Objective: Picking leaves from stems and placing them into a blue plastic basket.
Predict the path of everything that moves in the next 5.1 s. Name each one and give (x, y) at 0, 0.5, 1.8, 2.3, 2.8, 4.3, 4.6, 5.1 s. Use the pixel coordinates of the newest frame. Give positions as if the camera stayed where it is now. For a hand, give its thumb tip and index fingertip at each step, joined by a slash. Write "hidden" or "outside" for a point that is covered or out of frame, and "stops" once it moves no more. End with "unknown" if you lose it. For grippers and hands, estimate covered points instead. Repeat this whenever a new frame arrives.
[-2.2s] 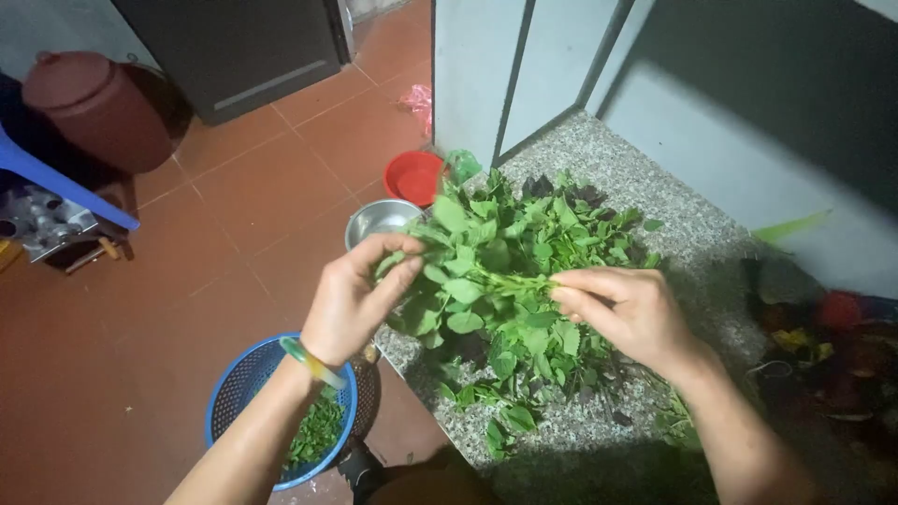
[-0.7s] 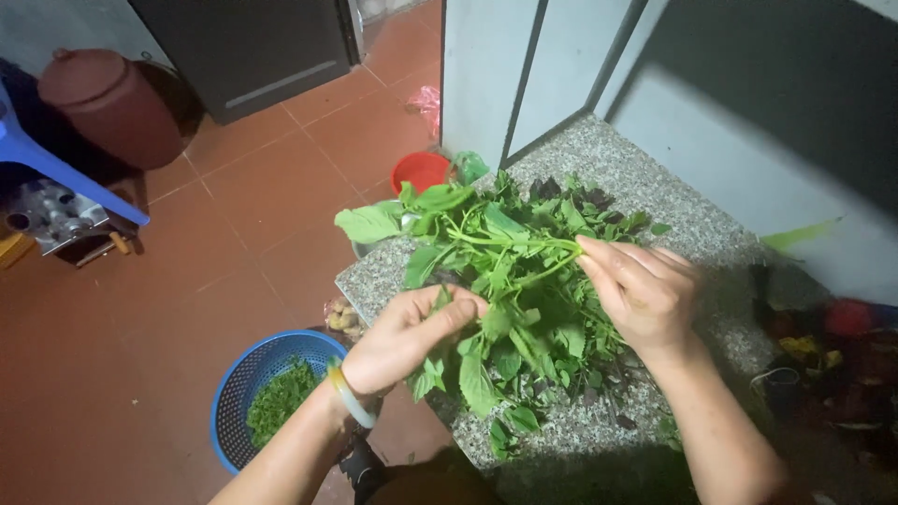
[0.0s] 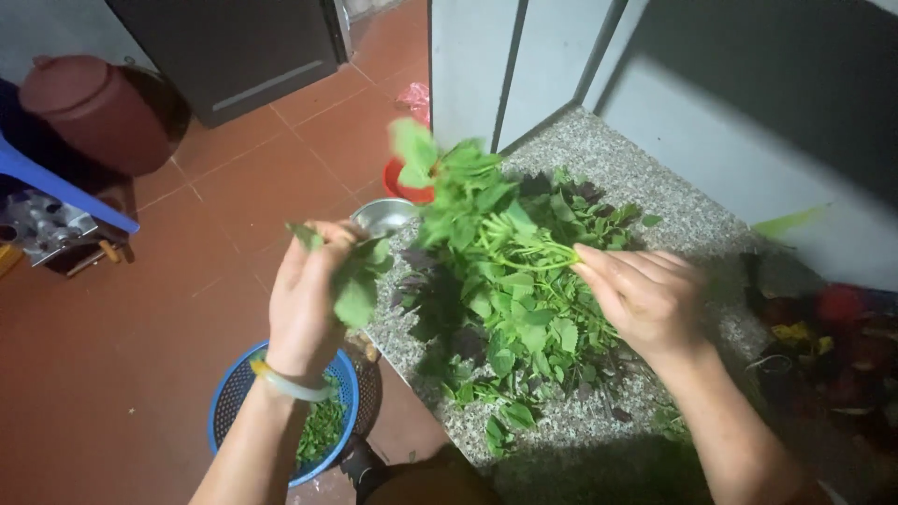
bunch of green herb stems: (498, 236) (481, 246) (485, 258) (470, 276) (484, 281) (453, 239) (439, 264) (453, 262)
handful of green leaves: (351, 281) (426, 288) (401, 292) (404, 286) (447, 316) (462, 339) (454, 347) (429, 317)
left hand: (344, 240)/(350, 235) (416, 255)/(427, 247) (427, 284)/(436, 261) (417, 281)/(427, 275) (462, 294)/(467, 269) (481, 293)/(479, 280) (477, 309)/(463, 322) (440, 285)/(447, 272)
right hand: (585, 266)/(572, 254) (572, 278)/(559, 272) (554, 293)/(544, 296) (540, 306)/(527, 309) (535, 312)/(526, 313) (521, 299)/(506, 300) (504, 316)/(496, 321) (528, 313)/(510, 314)

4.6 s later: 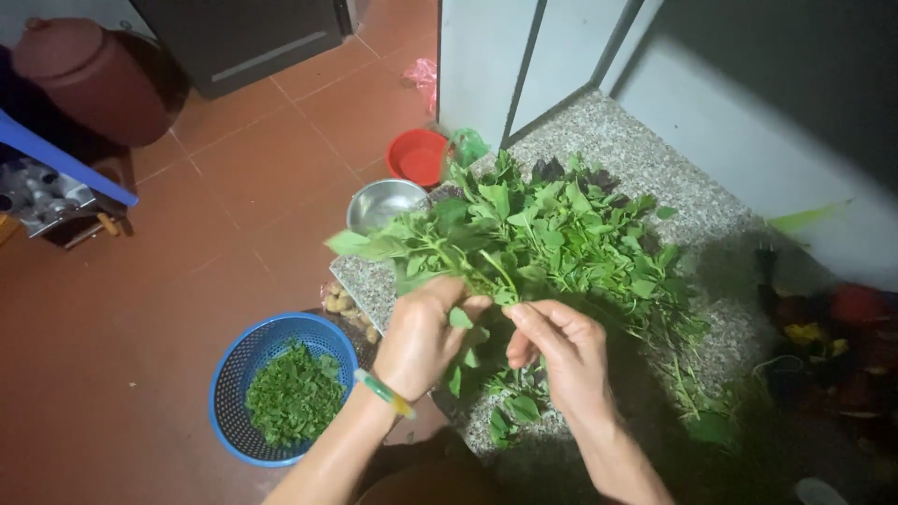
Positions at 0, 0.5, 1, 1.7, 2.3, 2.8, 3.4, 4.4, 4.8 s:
bunch of green herb stems: (449, 257) (464, 254) (462, 261) (475, 271) (502, 261) (483, 275) (484, 277) (510, 227) (488, 240)
handful of green leaves: (463, 344) (437, 312) (453, 322) (401, 317) (412, 302) (442, 335) (446, 319) (450, 331) (465, 329)
left hand: (488, 305)/(473, 318) (449, 279)/(458, 266) (448, 296)/(459, 297) (417, 275)/(436, 268) (402, 263)/(410, 263) (441, 288)/(456, 283) (441, 290)/(457, 295) (464, 279)/(467, 265) (496, 297)/(482, 278)
right hand: (516, 313)/(507, 318) (541, 310)/(521, 311) (533, 319)/(517, 323) (568, 331)/(566, 306) (588, 324)/(585, 302) (562, 334)/(562, 311) (558, 329)/(559, 313) (593, 305)/(579, 306) (560, 319)/(544, 323)

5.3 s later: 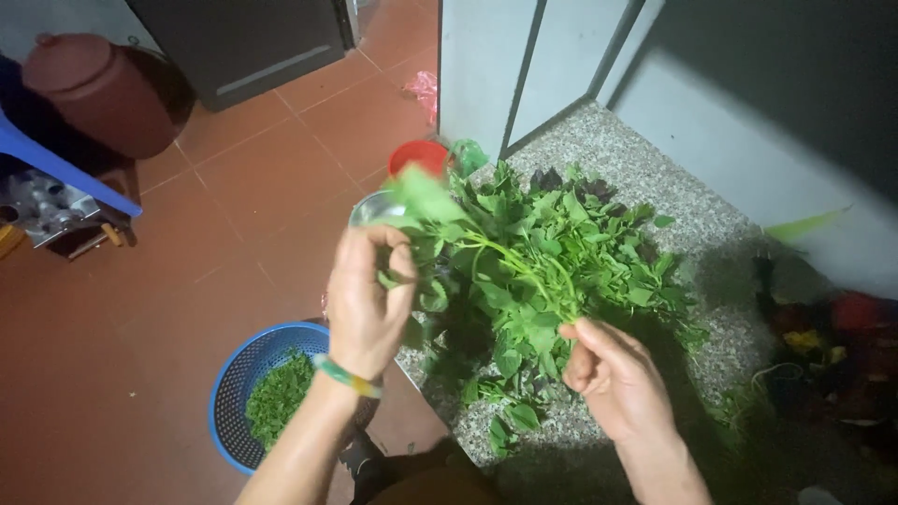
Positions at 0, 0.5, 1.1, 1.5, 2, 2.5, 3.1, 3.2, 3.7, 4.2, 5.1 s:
bunch of green herb stems: (502, 252) (504, 298) (520, 339) (531, 301) (544, 297) (550, 333) (584, 383) (671, 386) hidden hidden hidden
handful of green leaves: (414, 288) (442, 307) (380, 398) (406, 348) (430, 376) (446, 347) (457, 382) (397, 344) (333, 320) hidden hidden
left hand: (399, 246)/(406, 253) (423, 289)/(446, 276) (475, 360)/(506, 369) (430, 275)/(448, 281) (465, 319)/(479, 307) (447, 310)/(430, 307) (439, 334)/(460, 322) (384, 293)/(390, 284) (310, 305)/(308, 318) (319, 274)/(296, 270) (443, 306)/(454, 291)
right hand: (583, 330)/(566, 332) (572, 346)/(553, 350) (612, 348)/(613, 378) (643, 338)/(639, 362) (640, 342)/(636, 351) (636, 361)/(625, 385) (653, 423)/(642, 446) (713, 427)/(707, 453) (698, 359)/(701, 345) (770, 432)/(779, 425) (545, 372)/(529, 370)

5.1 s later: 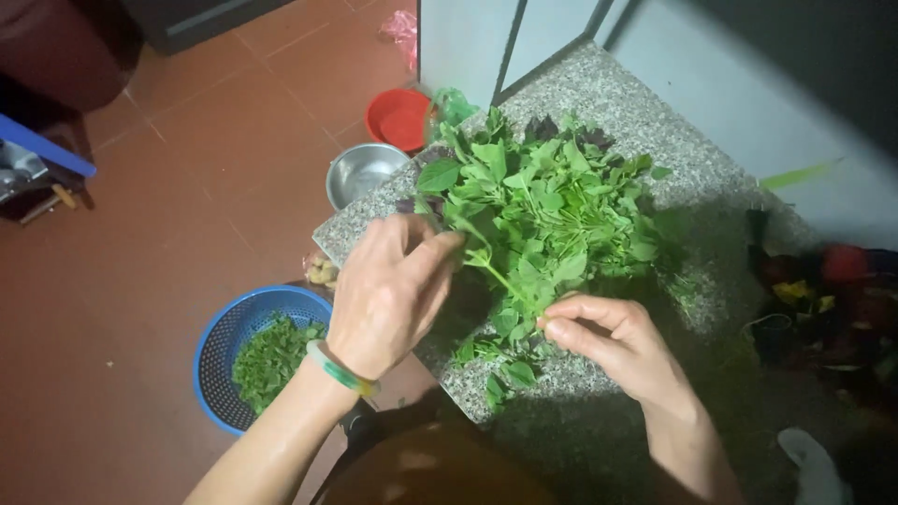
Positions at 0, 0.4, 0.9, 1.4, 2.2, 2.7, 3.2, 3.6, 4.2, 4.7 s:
green herb sprig: (498, 274) (466, 261) (478, 299) (497, 311) (504, 327) hidden hidden hidden hidden hidden
bunch of green herb stems: hidden hidden hidden hidden hidden hidden (581, 225) (596, 223) (616, 283) (568, 271)
handful of green leaves: hidden hidden hidden hidden (480, 326) (470, 361) (463, 389) (461, 348) (458, 276) (455, 208)
left hand: (447, 257)/(458, 241) (398, 254)/(412, 250) (437, 296)/(438, 296) (395, 270)/(410, 278) (520, 344)/(522, 301) (494, 330)/(491, 352) (484, 341)/(494, 352) (507, 283)/(510, 281) (541, 278)/(525, 286) (459, 256)/(476, 242)
right hand: (552, 323)/(535, 321) (546, 324)/(533, 323) (536, 337)/(526, 312) (564, 334)/(555, 357) (521, 338)/(513, 336) (653, 376)/(652, 377) (604, 240)/(599, 228) (647, 222)/(646, 216) (611, 277)/(604, 265) (617, 273)/(608, 260)

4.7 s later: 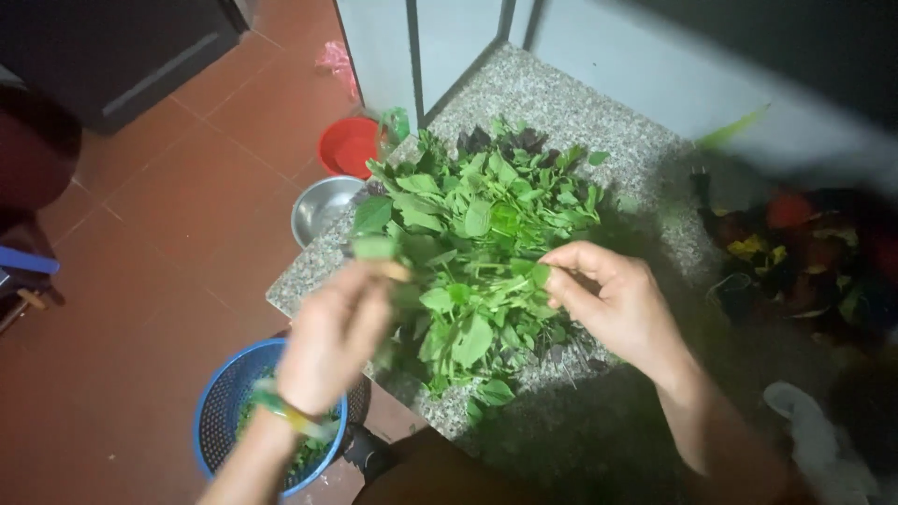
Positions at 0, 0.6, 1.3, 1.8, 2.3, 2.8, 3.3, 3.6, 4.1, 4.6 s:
bunch of green herb stems: (480, 306) (520, 324) (525, 355) (479, 413) (479, 413) (479, 413) (479, 413) (479, 413) (463, 406) hidden
thin green herb sprig: hidden hidden (470, 286) (443, 302) (407, 328) (413, 350) hidden hidden hidden hidden
thin green herb sprig: hidden hidden hidden hidden hidden hidden (449, 447) (442, 443) (447, 442) (480, 410)
handful of green leaves: (376, 252) (408, 289) (443, 328) (415, 340) (374, 362) (411, 399) (446, 351) (408, 383) (430, 402) (440, 396)
left hand: (389, 300)/(407, 281) (496, 307)/(504, 303) (458, 275)/(473, 286) (419, 273)/(441, 272) (374, 305)/(387, 305) (409, 351)/(425, 343) (457, 348)/(464, 350) (409, 356)/(423, 353) (430, 421)/(424, 409) (441, 374)/(439, 358)
right hand: (554, 279)/(542, 268) (543, 296)/(528, 285) (545, 292)/(540, 272) (466, 353)/(460, 356) (455, 351)/(456, 372) (454, 303)/(449, 317) (443, 483)/(443, 431) (458, 440)/(443, 423) (500, 345)/(493, 338) (480, 403)/(470, 388)

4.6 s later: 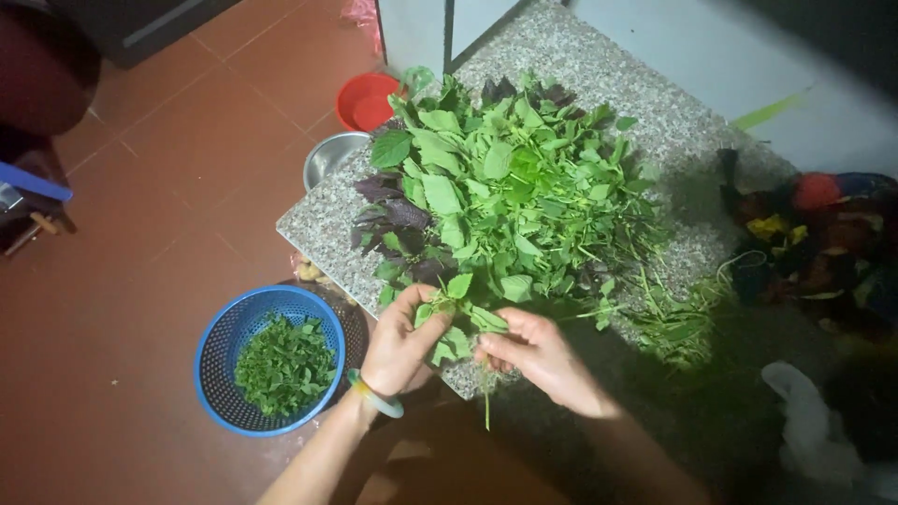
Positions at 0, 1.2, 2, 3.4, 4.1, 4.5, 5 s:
handful of green leaves: (443, 334) (438, 299) (474, 271) (424, 278) (473, 301) (448, 277) (457, 286)
bunch of green herb stems: hidden (537, 320) (567, 307) (534, 294) (517, 282) (501, 261) (506, 246)
left hand: (446, 313)/(445, 298) (433, 290)/(451, 274) (477, 273)/(470, 250) (428, 224)/(438, 236) (484, 281)/(489, 270) (458, 264)/(464, 248) (479, 279)/(479, 261)
right hand: (483, 343)/(473, 330) (632, 309)/(621, 291) (607, 259)/(613, 279) (564, 216)/(565, 236) (532, 197)/(539, 227) (539, 193)/(549, 223) (550, 182)/(555, 217)

